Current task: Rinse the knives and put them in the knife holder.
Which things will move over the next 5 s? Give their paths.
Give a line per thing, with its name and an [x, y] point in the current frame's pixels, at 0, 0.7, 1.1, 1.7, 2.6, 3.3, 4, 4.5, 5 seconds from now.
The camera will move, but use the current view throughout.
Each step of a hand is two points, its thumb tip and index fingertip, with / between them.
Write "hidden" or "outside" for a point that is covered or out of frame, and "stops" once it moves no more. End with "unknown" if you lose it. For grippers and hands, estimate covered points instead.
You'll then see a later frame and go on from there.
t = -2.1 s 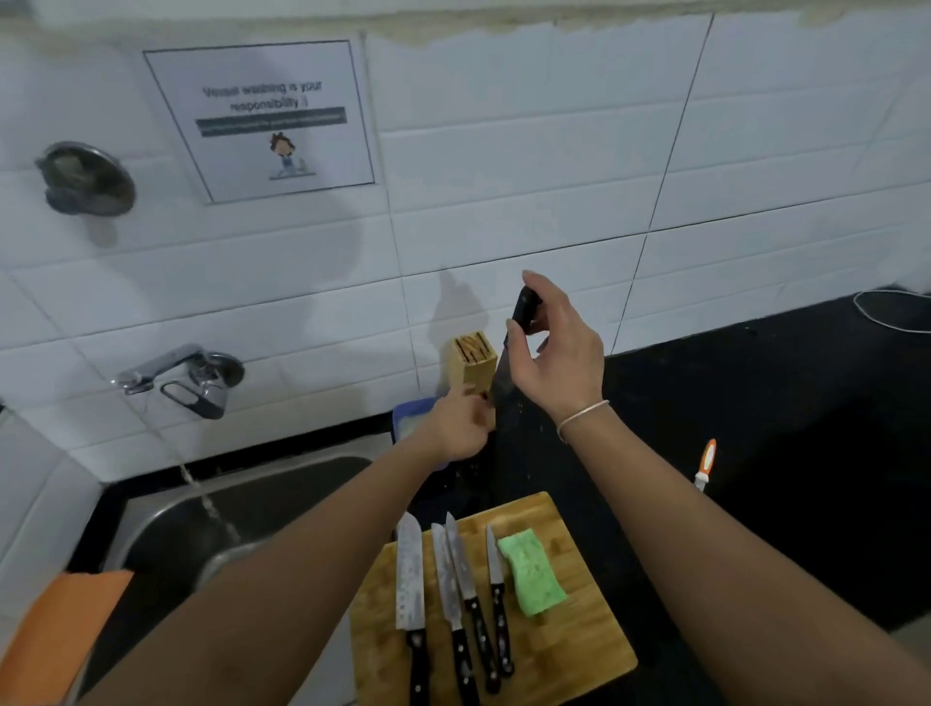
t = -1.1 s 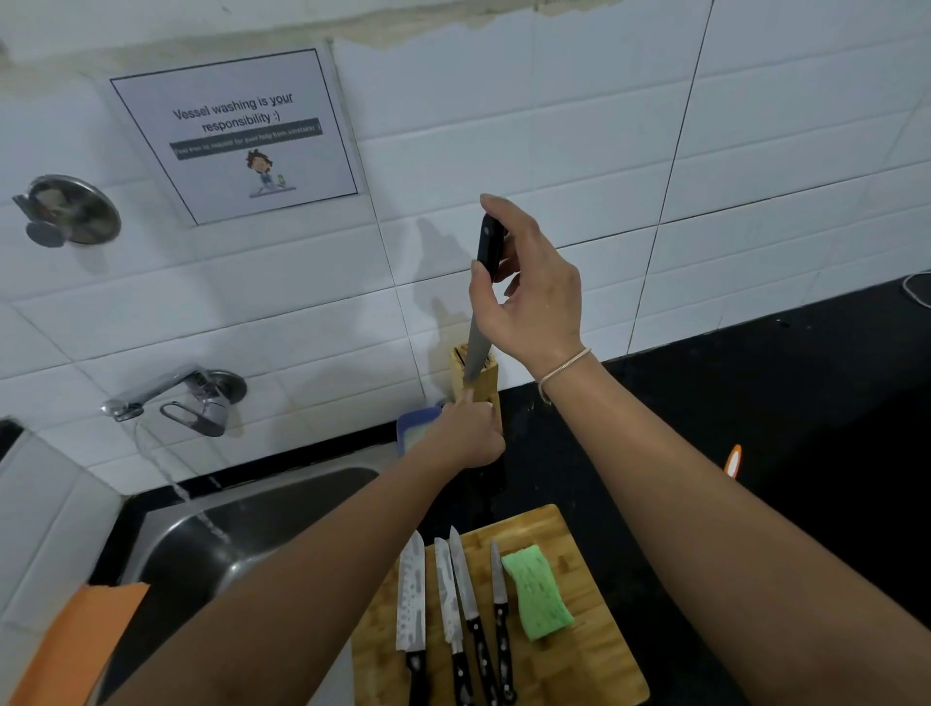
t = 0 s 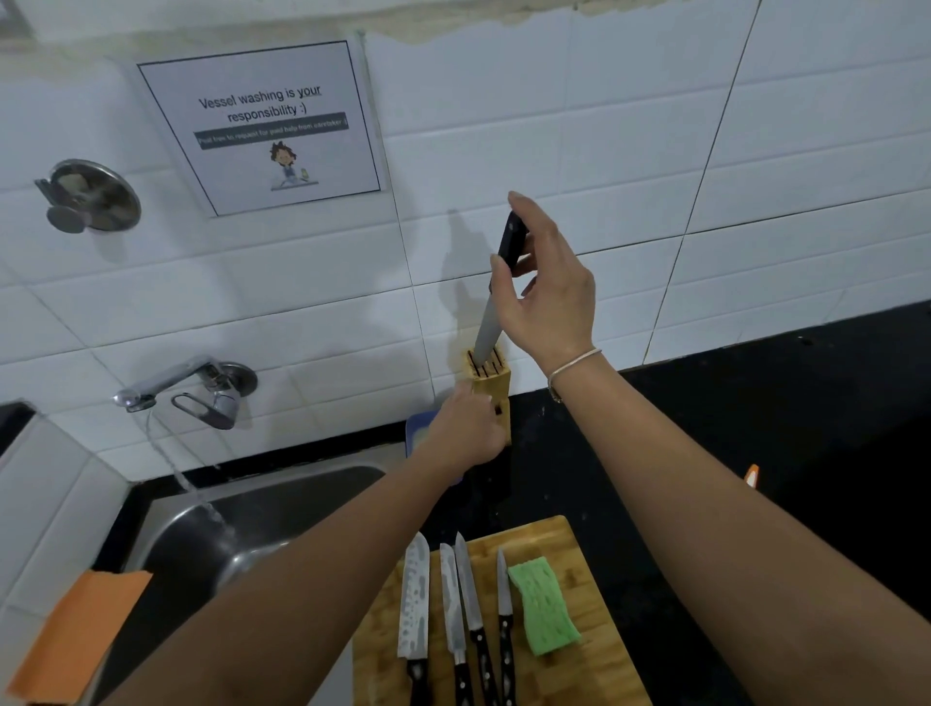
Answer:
long black-handled kitchen knife: [498, 291] [473, 330] [469, 336] stops
wide-bladed santoku knife: [416, 633] [416, 633] [414, 681] [357, 662] [230, 531] [215, 517] [188, 492] [194, 514] [192, 519]
left hand: [490, 412]/[485, 417] [425, 453]/[422, 460] [433, 647]/[404, 636] [374, 647]/[353, 655] [163, 531]/[192, 542] [185, 512]/[199, 481] [154, 439]/[149, 461] [161, 465]/[159, 449] [172, 468]/[194, 456]
right hand: [504, 257]/[521, 196] [475, 382]/[462, 328] [417, 557]/[407, 557] [369, 566]/[355, 573] [213, 537]/[231, 541] [224, 529]/[220, 524] [204, 521]/[206, 522] [198, 518]/[223, 486] [214, 528]/[217, 531]

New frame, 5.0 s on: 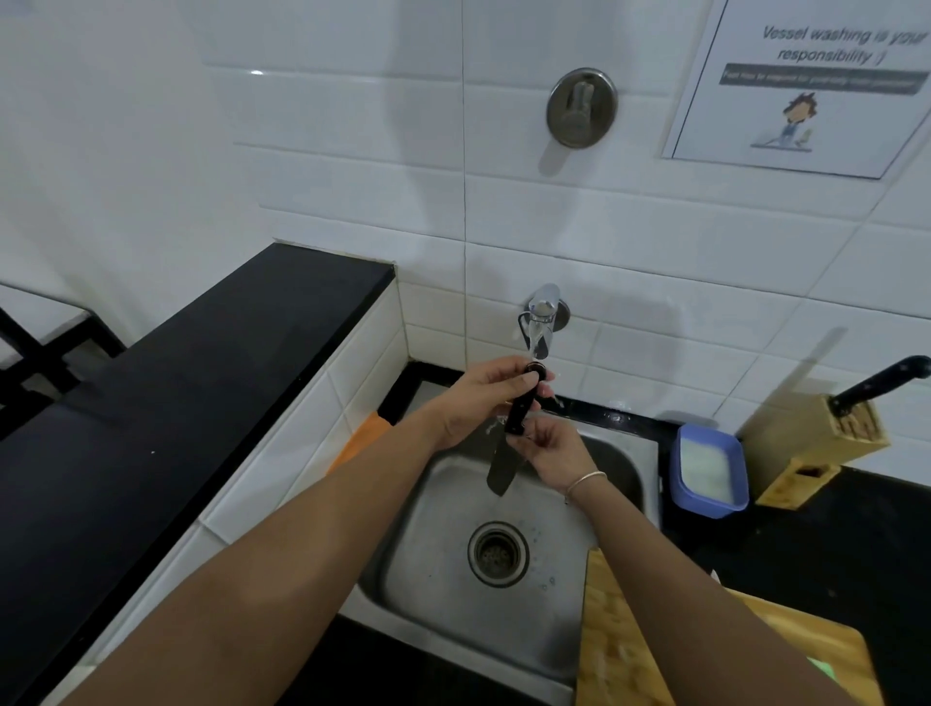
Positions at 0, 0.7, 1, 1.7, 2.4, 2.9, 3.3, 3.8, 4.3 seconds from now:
wide-bladed santoku knife: [515, 429] [505, 385] [503, 386] [508, 398] [505, 382] [517, 409] [519, 407] [514, 380] [506, 374]
left hand: [534, 382]/[547, 379] [499, 320]/[487, 324] [496, 311]/[484, 314] [499, 318]/[488, 323] [501, 320]/[500, 306] [529, 339]/[545, 338] [543, 360]/[532, 368] [514, 318]/[503, 328] [504, 301]/[494, 311]
right hand: [512, 442]/[525, 449] [507, 412]/[520, 414] [517, 395]/[520, 408] [508, 396]/[521, 420] [545, 417]/[539, 408] [508, 414]/[502, 420] [512, 412]/[506, 417] [519, 397]/[521, 400] [526, 440]/[535, 457]

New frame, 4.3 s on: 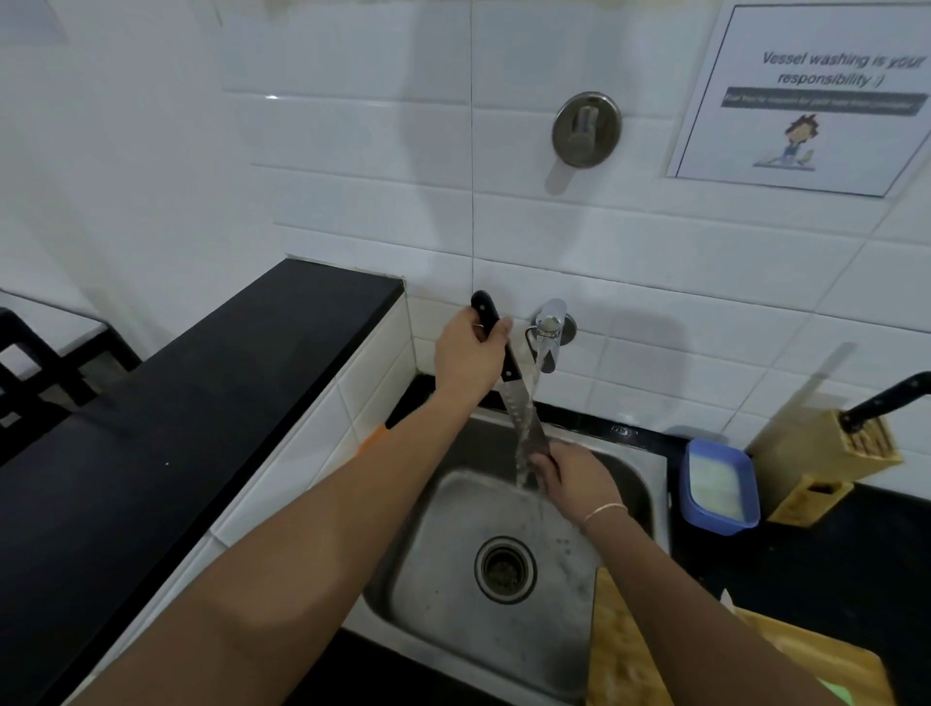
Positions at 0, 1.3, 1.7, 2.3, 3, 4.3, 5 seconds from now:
wide-bladed santoku knife: [514, 389] [521, 442] [657, 482] outside outside outside [928, 409]
left hand: [511, 317]/[502, 327] [518, 373]/[535, 382] [619, 455]/[624, 469] [928, 484]/outside [905, 455]/outside [904, 451]/outside [733, 574]/[733, 539]
right hand: [533, 455]/[542, 472] [541, 413]/[549, 368] [682, 447]/[728, 390] outside outside outside outside

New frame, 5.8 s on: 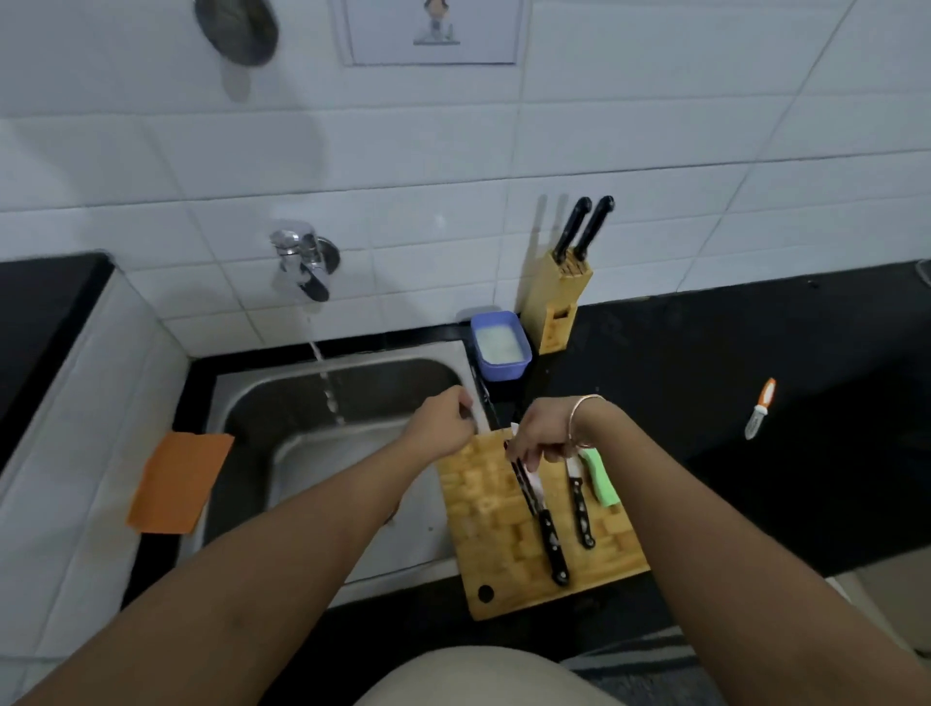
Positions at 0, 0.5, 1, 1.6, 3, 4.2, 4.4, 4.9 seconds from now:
pointed black-handled utility knife: [522, 477] [360, 379] [331, 377] [312, 349] [321, 342] [315, 343] [320, 349] [312, 338]
left hand: [465, 421]/[470, 406] [361, 401]/[357, 368] [335, 336]/[320, 366] [319, 311]/[322, 330] [310, 287]/[317, 299] [294, 292]/[296, 286] [314, 306]/[326, 297] [315, 304]/[313, 297]
right hand: [510, 458]/[527, 467] [363, 371]/[365, 383] [337, 359]/[341, 383] [299, 353]/[328, 361] [331, 354]/[329, 359] [318, 358]/[317, 357] [321, 363]/[328, 368] [303, 355]/[315, 319]

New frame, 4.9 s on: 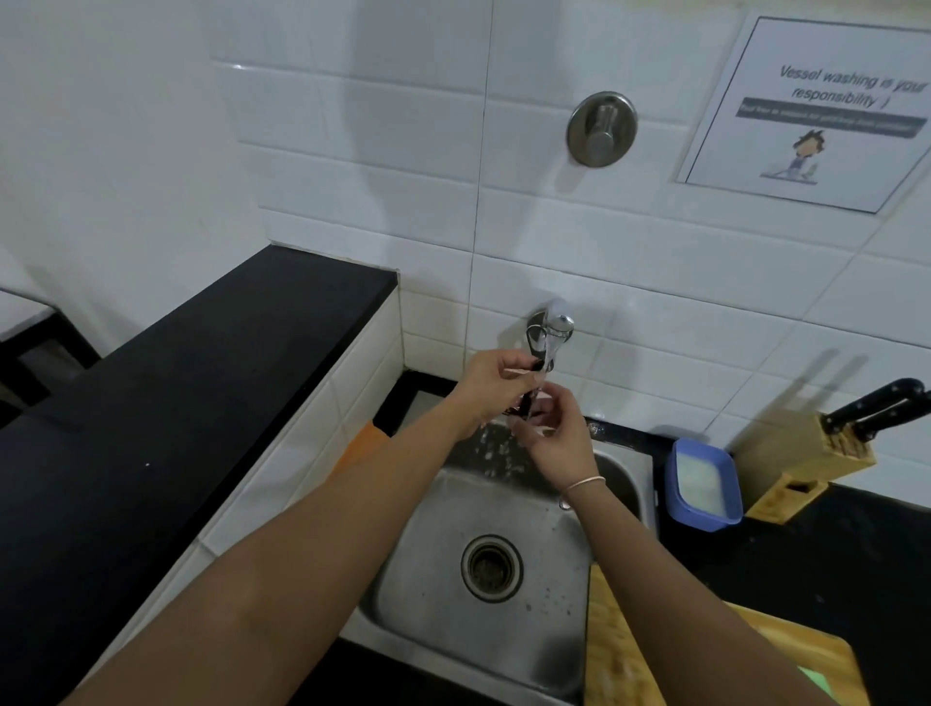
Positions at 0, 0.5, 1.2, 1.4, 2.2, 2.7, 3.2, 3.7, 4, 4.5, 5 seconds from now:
pointed black-handled utility knife: [525, 408] [524, 415] [820, 543] [893, 534] outside outside outside [863, 431] stops
small black-handled paring knife: hidden hidden outside outside outside outside outside outside outside outside [634, 577]
left hand: [541, 378]/[541, 369] [551, 383]/[553, 367] [767, 516]/[779, 517] [839, 507]/[849, 491] [898, 446]/[922, 372] [865, 453]/[924, 378] [853, 454]/[927, 378] [848, 450]/outside [845, 473]/[877, 386] [728, 579]/[768, 537] [597, 510]/[635, 493]
right hand: [511, 419]/[533, 390] [535, 402]/[553, 364] [858, 532]/[903, 502] outside outside outside outside [848, 589]/[833, 570] [792, 633]/[778, 636] outside/[764, 686] [641, 582]/[655, 580]

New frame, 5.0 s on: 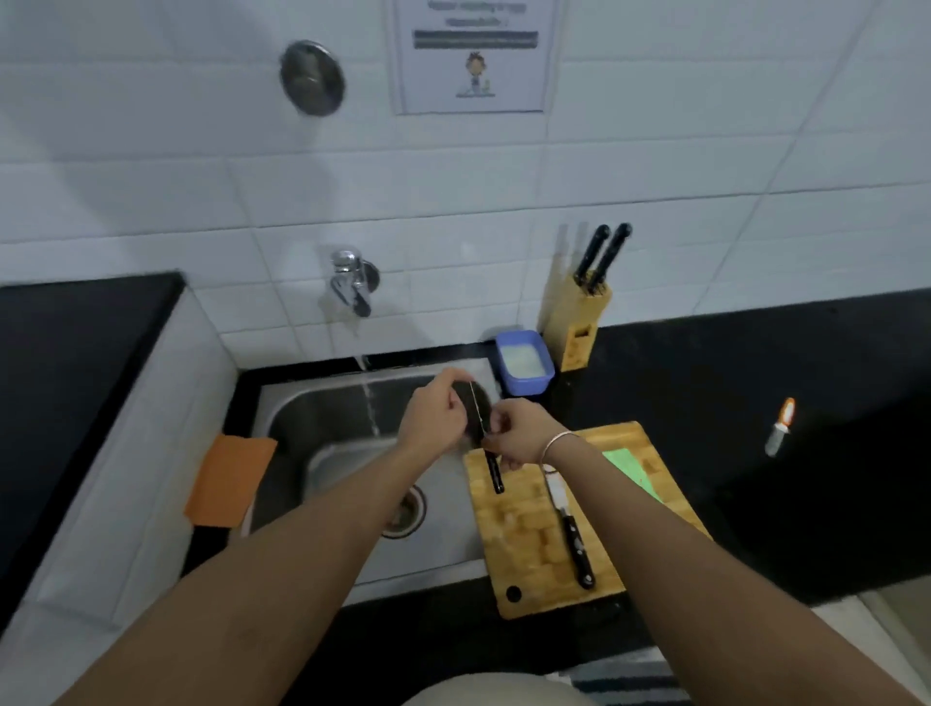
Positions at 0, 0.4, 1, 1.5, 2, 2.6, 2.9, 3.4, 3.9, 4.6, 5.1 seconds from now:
small black-handled paring knife: [486, 441] [373, 380] [371, 367] [365, 357] [366, 352] [373, 350] [363, 354] [354, 342] [357, 352] [373, 355] [361, 355]
left hand: [446, 407]/[470, 382] [367, 399]/[371, 374] [364, 340]/[362, 340] [366, 347]/[363, 340] [375, 342]/[363, 335] [390, 331]/[391, 324] [366, 315]/[362, 326] [349, 293]/[334, 311] [338, 296]/[328, 319] [376, 313]/[386, 311] [351, 309]/[352, 311]
right hand: [491, 442]/[498, 434] [383, 370]/[381, 376] [376, 361]/[362, 365] [365, 370]/[359, 368] [356, 362]/[365, 369] [363, 376]/[375, 385] [356, 370]/[373, 379] [356, 350]/[378, 375] [365, 377]/[381, 393] [363, 373]/[379, 379] [363, 374]/[382, 394]

